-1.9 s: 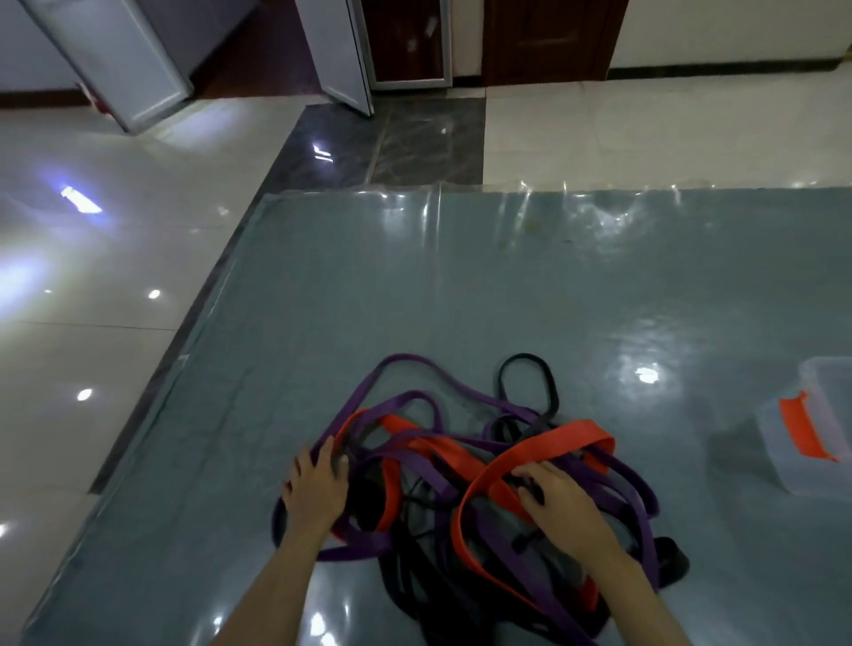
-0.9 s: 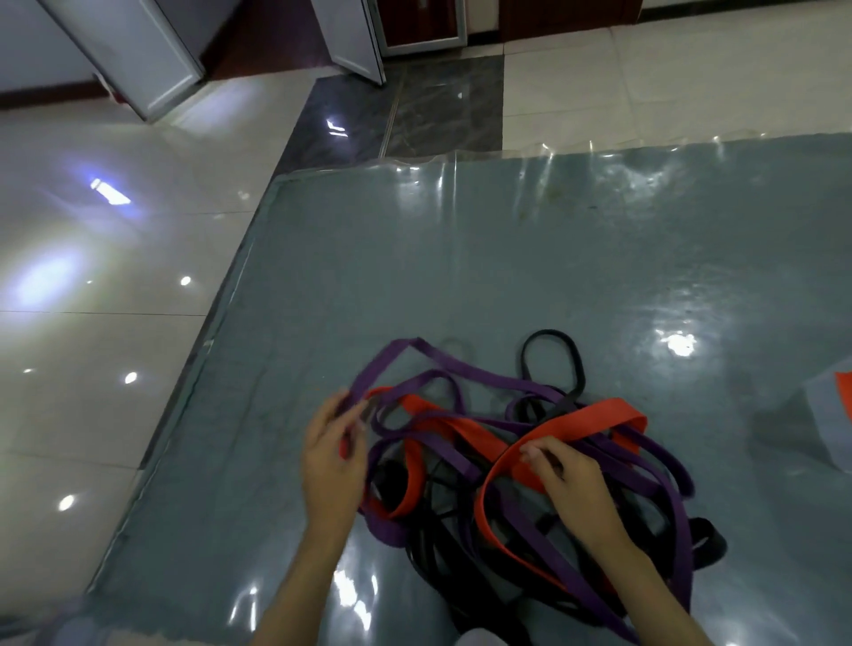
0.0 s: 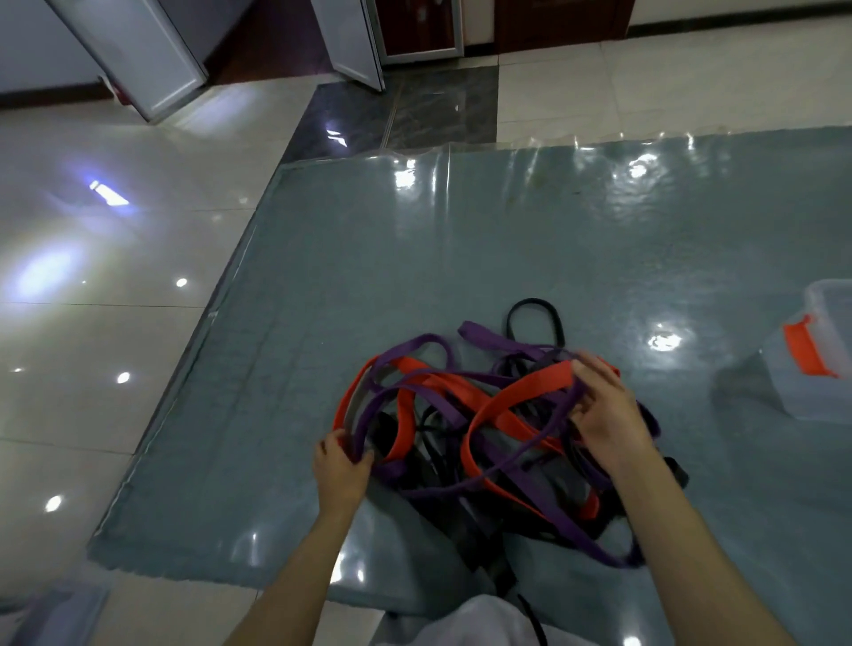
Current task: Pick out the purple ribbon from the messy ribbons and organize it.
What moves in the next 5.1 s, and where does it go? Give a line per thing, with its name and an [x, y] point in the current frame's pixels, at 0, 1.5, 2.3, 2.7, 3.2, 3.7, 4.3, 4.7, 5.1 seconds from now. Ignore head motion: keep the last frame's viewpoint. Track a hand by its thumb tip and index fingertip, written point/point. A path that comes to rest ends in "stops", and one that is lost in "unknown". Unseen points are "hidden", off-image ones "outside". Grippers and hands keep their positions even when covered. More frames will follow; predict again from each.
wide purple ribbon: [486, 446] [509, 443] [555, 441] [567, 438] [529, 431] [504, 419] stops
orange ribbon: [479, 413] [481, 405] [493, 411] [487, 423] [497, 408] [493, 407] [515, 432] [531, 443] [536, 455]
left hand: [371, 458]/[346, 440] [353, 432]/[346, 429] [400, 379]/[395, 364] [588, 379]/[577, 342] [451, 367]/[439, 339] [479, 430]/[477, 411] [602, 502]/[605, 467] [606, 510]/[621, 493] [580, 517]/[591, 500]
right hand: [569, 368]/[572, 350] [607, 406]/[611, 395] [655, 388]/[674, 406] [592, 352]/[568, 341] [597, 390]/[599, 356] [603, 373]/[602, 346] [665, 401]/[670, 429] [702, 469]/[704, 437] [740, 544]/[774, 523]

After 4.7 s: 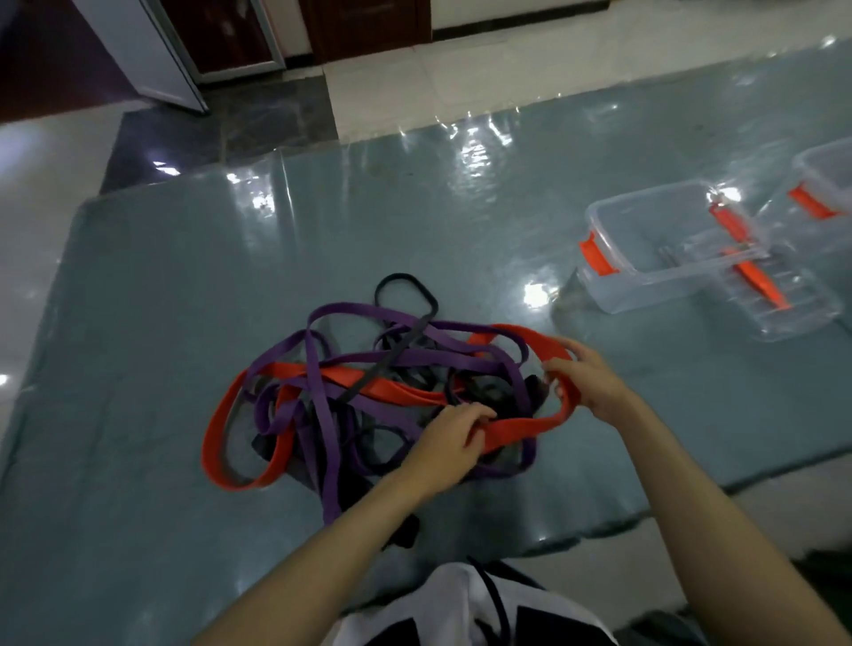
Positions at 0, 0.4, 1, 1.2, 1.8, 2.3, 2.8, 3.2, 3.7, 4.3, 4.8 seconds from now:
wide purple ribbon: [373, 386] [373, 386] [374, 381] [380, 379] [378, 371] [385, 349] [373, 341] [367, 353] [359, 376] [324, 385] [328, 369]
thin purple ribbon: [406, 362] [406, 362] [406, 362] [432, 362] [416, 365] [421, 345] [415, 359] [417, 356] [432, 357] [426, 363] [422, 349]
orange ribbon: [413, 400] [426, 412] [422, 417] [428, 415] [430, 406] stops
left hand: [485, 432]/[494, 413] [470, 448]/[476, 431] [434, 410]/[453, 401] [425, 389]/[431, 381] [387, 371]/[378, 350] [372, 348]/[376, 346] [396, 365]/[384, 325] [462, 349]/[441, 309] [442, 362]/[447, 364] [294, 297]/[301, 300] [366, 320]/[382, 329]
right hand: [548, 371]/[545, 346] [592, 421]/[610, 395] [586, 457]/[580, 402] [589, 441]/[586, 405] [503, 388]/[490, 347] [482, 309]/[485, 314] [437, 312]/[446, 302] [441, 318]/[440, 296] [502, 341]/[505, 330] [453, 357]/[450, 342] [396, 294]/[387, 297]

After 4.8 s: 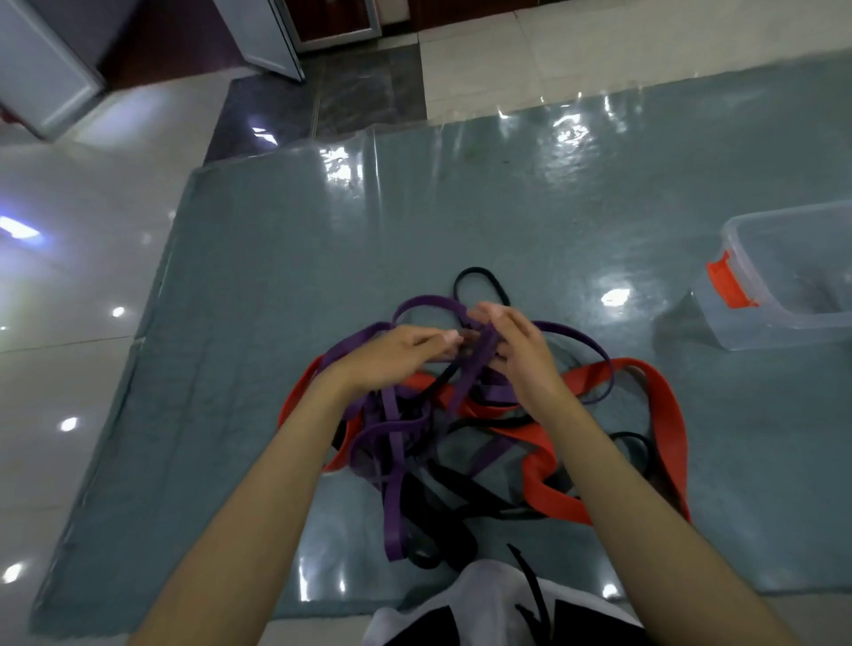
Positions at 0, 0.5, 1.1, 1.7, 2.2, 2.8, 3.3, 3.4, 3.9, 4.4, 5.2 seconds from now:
wide purple ribbon: [413, 386] [430, 404] [406, 371] [390, 351] [373, 345] [405, 341] [419, 335] [425, 337] [411, 351] [384, 341] [258, 326]
thin purple ribbon: [513, 376] [502, 374] [500, 382] [497, 381] [490, 382] [495, 381] [496, 377] [499, 380] [506, 380] [508, 369] [484, 371]
left hand: [456, 335]/[470, 345] [354, 403]/[351, 382] [286, 309]/[280, 312] [226, 272]/[233, 276] [188, 254]/[200, 262] [273, 311]/[264, 322] [308, 333]/[303, 305] [321, 329]/[332, 310] [348, 314]/[338, 333] [340, 310]/[315, 300] [213, 279]/[174, 260]
right hand: [490, 309]/[477, 308] [558, 352]/[576, 327] [591, 355]/[598, 347] [588, 353]/[586, 360] [587, 337]/[590, 340] [575, 329]/[585, 317] [561, 323]/[568, 316] [553, 324]/[559, 316] [531, 333]/[523, 324] [515, 348]/[512, 331] [399, 359]/[404, 346]

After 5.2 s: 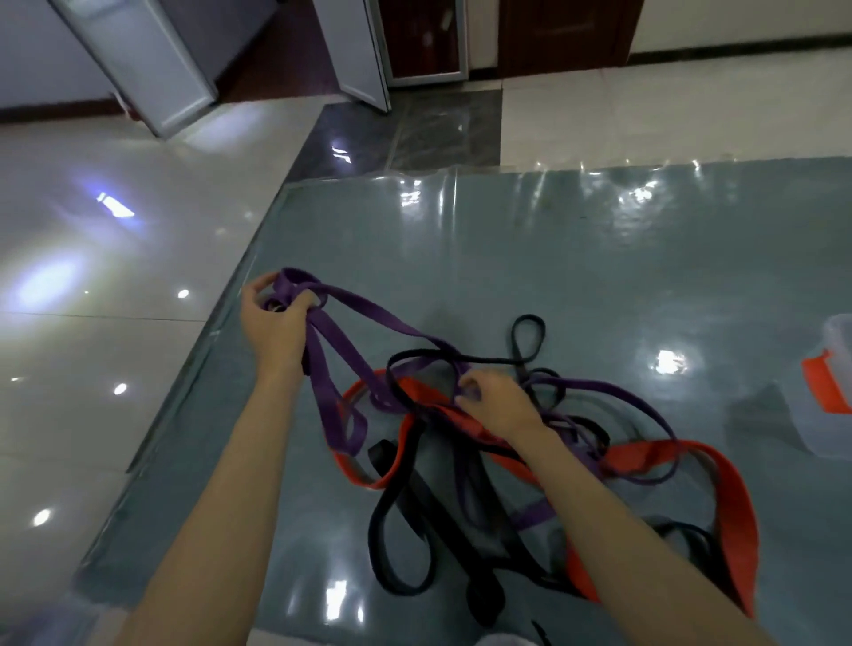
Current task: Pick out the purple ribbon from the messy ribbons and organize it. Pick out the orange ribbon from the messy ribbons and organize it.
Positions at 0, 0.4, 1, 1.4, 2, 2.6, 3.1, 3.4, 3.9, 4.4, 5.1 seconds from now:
wide purple ribbon: [339, 346] [335, 370] [341, 373] [353, 378] [335, 361] [294, 346] [356, 385] [479, 403] [779, 470] outside outside
orange ribbon: [552, 473] [556, 484] [550, 491] stops
left hand: [310, 298]/[281, 276] [304, 324]/[273, 302] [281, 318]/[242, 301] [305, 324]/[267, 307] [285, 292]/[236, 269] [244, 302]/[207, 253] [280, 357]/[254, 321] [410, 383]/[391, 345] [749, 437]/[733, 392] outside outside/[837, 509]
right hand: [459, 400]/[464, 387] [437, 451]/[433, 438] [441, 447]/[463, 447] [447, 456]/[461, 452] [572, 409]/[606, 397] [373, 398]/[385, 331] [439, 385]/[426, 374] [584, 389]/[582, 361] outside outside outside

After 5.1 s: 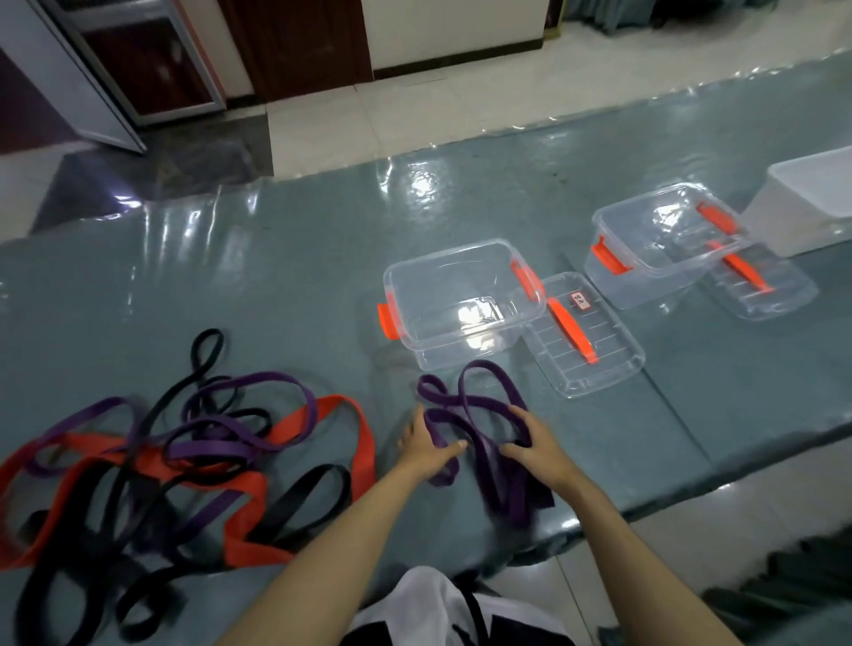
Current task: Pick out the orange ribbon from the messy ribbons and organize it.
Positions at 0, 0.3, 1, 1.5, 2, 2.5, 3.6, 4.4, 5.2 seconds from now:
thin purple ribbon: [213, 437] [213, 437] [213, 437] [216, 435] [216, 428] [226, 431] [218, 420] [150, 404] [90, 396]
orange ribbon: [206, 477] [206, 477] [199, 491] [129, 505] [107, 507] [172, 480] [179, 480] stops
left hand: [466, 443]/[419, 407] [450, 455]/[421, 405] [186, 503]/[178, 442] [145, 512]/[180, 452] [166, 448]/[163, 440] [160, 450]/[159, 439] [174, 434]/[170, 416] [140, 445]/[116, 402] [99, 407]/[107, 385]
right hand: [503, 451]/[510, 411] [490, 429]/[496, 396] [356, 495]/[383, 451] [307, 448]/[341, 422] [269, 423]/[288, 406] [297, 428]/[313, 409] [265, 376]/[290, 361] [96, 332]/[108, 305] outside

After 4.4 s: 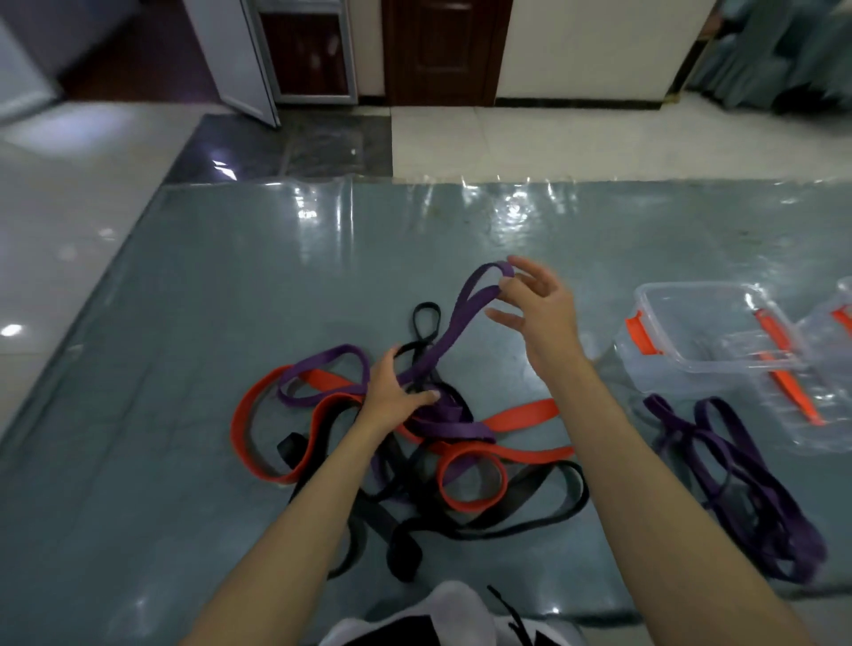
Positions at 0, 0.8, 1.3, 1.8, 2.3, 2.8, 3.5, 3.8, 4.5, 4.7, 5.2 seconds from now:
thin purple ribbon: [439, 360] [418, 339] [383, 295] [398, 297] [406, 308] [446, 313] [433, 323] [439, 349] [452, 350] [445, 352] [445, 352]
thin black ribbon: [423, 349] [423, 349] [413, 386] [418, 398] [418, 398] [418, 398] [418, 398] [400, 382] [389, 382] stops
left hand: [439, 395]/[400, 350] [430, 351]/[430, 333] [377, 210]/[376, 223] [359, 212]/[367, 228] [388, 285]/[409, 285] [450, 280]/[466, 280] [443, 249]/[449, 269] [359, 361]/[357, 364] [363, 385]/[356, 390] [380, 402]/[370, 411] [385, 457]/[386, 457]
right hand: [499, 283]/[505, 263] [424, 240]/[422, 218] [380, 324]/[382, 297] [385, 264]/[387, 263] [384, 244]/[391, 244] [428, 237]/[426, 265] [438, 307]/[436, 294] [460, 312]/[456, 311] [472, 362]/[470, 371] [507, 416]/[513, 418] [501, 447]/[504, 458]

